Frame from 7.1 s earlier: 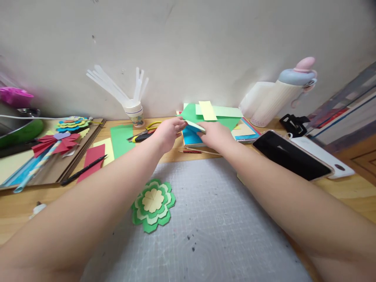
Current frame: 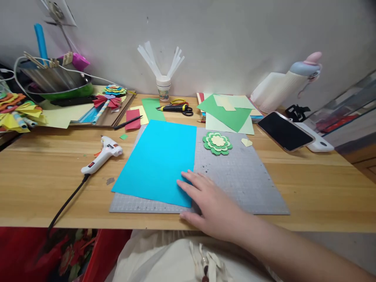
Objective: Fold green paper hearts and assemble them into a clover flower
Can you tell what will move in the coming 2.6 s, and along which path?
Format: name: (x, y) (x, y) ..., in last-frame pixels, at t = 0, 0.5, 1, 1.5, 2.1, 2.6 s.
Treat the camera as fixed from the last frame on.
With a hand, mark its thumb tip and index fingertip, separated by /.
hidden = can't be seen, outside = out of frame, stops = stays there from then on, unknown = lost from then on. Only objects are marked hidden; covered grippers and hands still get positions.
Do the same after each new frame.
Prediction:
right hand: (195, 213)/(190, 182) (192, 205)/(188, 185) (196, 203)/(188, 185) (199, 203)/(188, 188) (203, 201)/(192, 183) (231, 162)/(223, 150)

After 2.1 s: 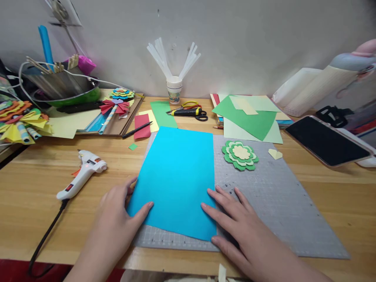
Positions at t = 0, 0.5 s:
right hand: (229, 232)/(213, 207) (268, 189)/(252, 169)

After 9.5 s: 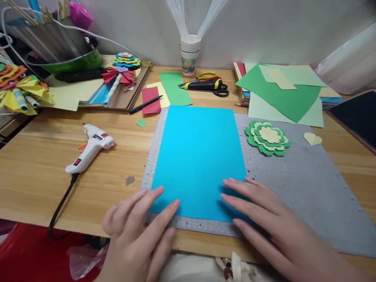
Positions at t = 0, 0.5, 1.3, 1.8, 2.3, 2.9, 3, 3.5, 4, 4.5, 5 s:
red and black pencil: (243, 105) (243, 105) (243, 105) (243, 105) (252, 127) (270, 171) (271, 201) (242, 228) (245, 226) stops
right hand: (256, 214)/(238, 195) (242, 220)/(226, 198) (230, 217)/(219, 185) (307, 106)/(305, 134) (252, 104)/(251, 109) (259, 162)/(262, 158) (253, 190)/(256, 187) (237, 229)/(224, 218) (246, 234)/(218, 222) (240, 226)/(229, 219) (240, 228)/(230, 221)

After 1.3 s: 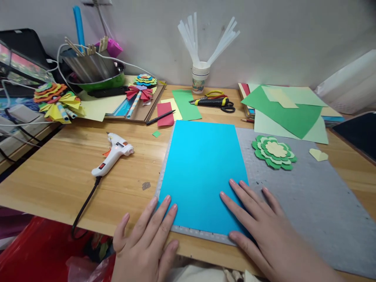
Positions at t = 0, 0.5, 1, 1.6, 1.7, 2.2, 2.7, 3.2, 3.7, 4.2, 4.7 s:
red and black pencil: (248, 121) (248, 121) (259, 140) (281, 179) (284, 209) (256, 238) (258, 236) (259, 236) (259, 236) (257, 236) (255, 241)
right hand: (242, 225)/(232, 192) (311, 122)/(313, 147) (259, 117)/(259, 122) (270, 171)/(273, 168) (265, 198)/(268, 195) (249, 238)/(236, 226) (259, 246)/(231, 230) (252, 237)/(241, 228) (253, 239)/(242, 230) (253, 239)/(239, 227) (245, 235)/(233, 221)

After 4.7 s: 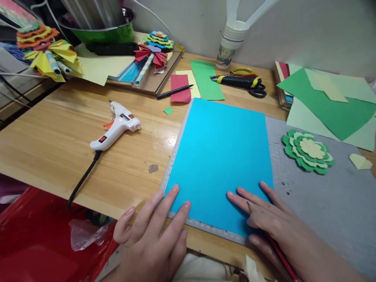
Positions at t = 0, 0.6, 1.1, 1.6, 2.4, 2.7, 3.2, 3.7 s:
red and black pencil: (274, 244) (270, 237) (270, 237) (270, 238) (192, 138) (192, 158) (193, 169) (193, 171)
left hand: (193, 222)/(201, 206) (196, 219)/(203, 205) (195, 220)/(203, 205) (200, 207)/(201, 191) (197, 204)/(198, 187) (193, 204)/(196, 185) (191, 202)/(196, 188) (192, 204)/(194, 189)
right hand: (260, 234)/(247, 218) (259, 228)/(257, 226) (259, 229)/(255, 225) (261, 236)/(254, 227) (193, 125)/(179, 135) (189, 165)/(188, 166) (195, 173)/(196, 178) (196, 175)/(199, 179)

